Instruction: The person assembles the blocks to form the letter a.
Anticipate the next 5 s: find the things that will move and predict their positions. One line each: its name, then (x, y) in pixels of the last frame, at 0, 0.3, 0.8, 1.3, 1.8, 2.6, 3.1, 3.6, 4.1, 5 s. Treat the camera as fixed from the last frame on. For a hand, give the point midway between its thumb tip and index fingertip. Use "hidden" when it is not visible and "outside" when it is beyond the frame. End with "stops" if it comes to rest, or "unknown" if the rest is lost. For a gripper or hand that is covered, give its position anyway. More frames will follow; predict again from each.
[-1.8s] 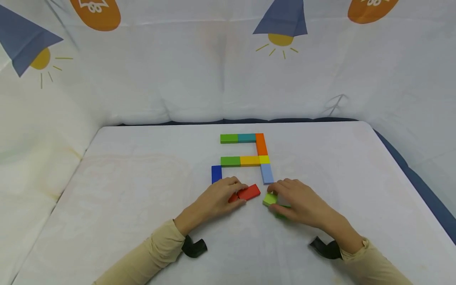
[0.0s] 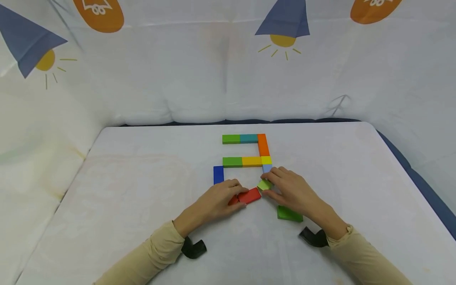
left hand: (248, 202) (248, 202) (247, 202) (247, 202) (247, 202) (235, 204) (233, 205) (233, 205) (233, 203) (225, 197)
right hand: (264, 190) (264, 191) (262, 191) (262, 191) (264, 191) (285, 211) (286, 218) (286, 218) (286, 218) (276, 208)

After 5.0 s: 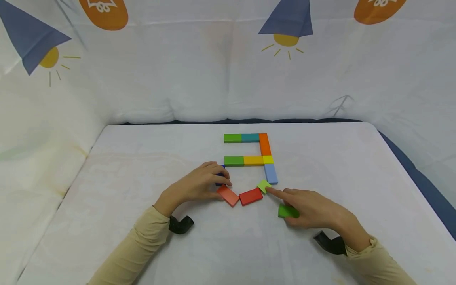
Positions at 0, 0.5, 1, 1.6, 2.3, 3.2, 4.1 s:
green rectangular block: (289, 211) (290, 212) (291, 210) (290, 205) (286, 199) stops
left hand: (227, 196) (227, 197) (227, 197) (223, 185) (219, 179) (222, 184) (224, 194)
right hand: (278, 207) (279, 207) (287, 214) (289, 211) (285, 205) stops

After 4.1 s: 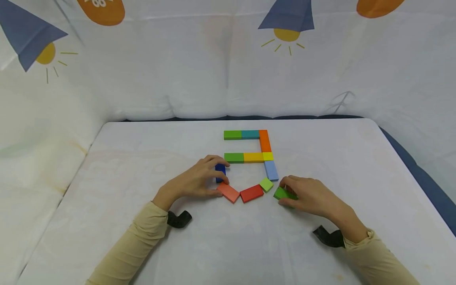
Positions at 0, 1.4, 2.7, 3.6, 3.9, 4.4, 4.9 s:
left hand: (224, 192) (248, 196) (246, 199) stops
right hand: (283, 199) (284, 200) (279, 196) (271, 194) (269, 197) stops

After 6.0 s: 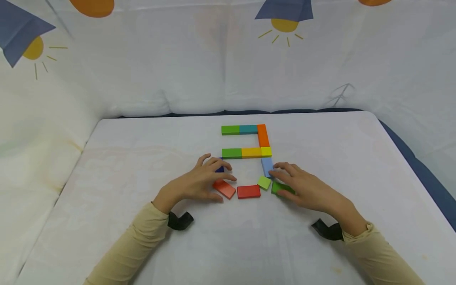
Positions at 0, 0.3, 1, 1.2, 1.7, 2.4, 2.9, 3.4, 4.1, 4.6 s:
left hand: (229, 194) (237, 200) (239, 201) (245, 201) (250, 200) (244, 199) (245, 198) (245, 198) (246, 197) (236, 196)
right hand: (276, 186) (275, 187) (273, 187) (273, 186) (271, 188) (271, 195) (269, 196) (268, 197) (270, 194) (283, 193)

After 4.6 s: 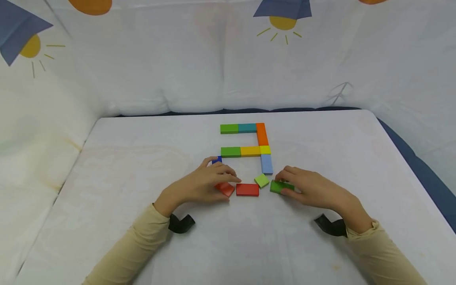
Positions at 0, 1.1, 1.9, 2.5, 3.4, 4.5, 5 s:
left hand: (235, 194) (229, 191) (229, 191) (227, 189) (246, 194) (246, 201) (247, 198)
right hand: (281, 191) (273, 193) (269, 192) (270, 191) stops

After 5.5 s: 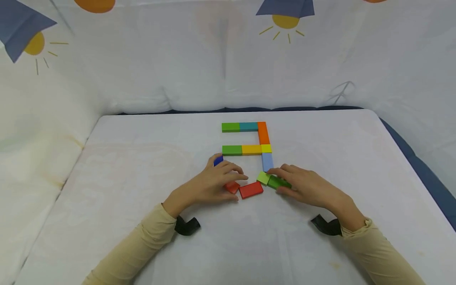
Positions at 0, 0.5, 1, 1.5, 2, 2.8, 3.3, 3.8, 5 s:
left hand: (242, 192) (231, 188) (232, 186) (217, 168) (229, 176) (226, 177) (223, 179) (227, 184) (249, 196)
right hand: (275, 186) (261, 202) (260, 204) (277, 184) (278, 187) stops

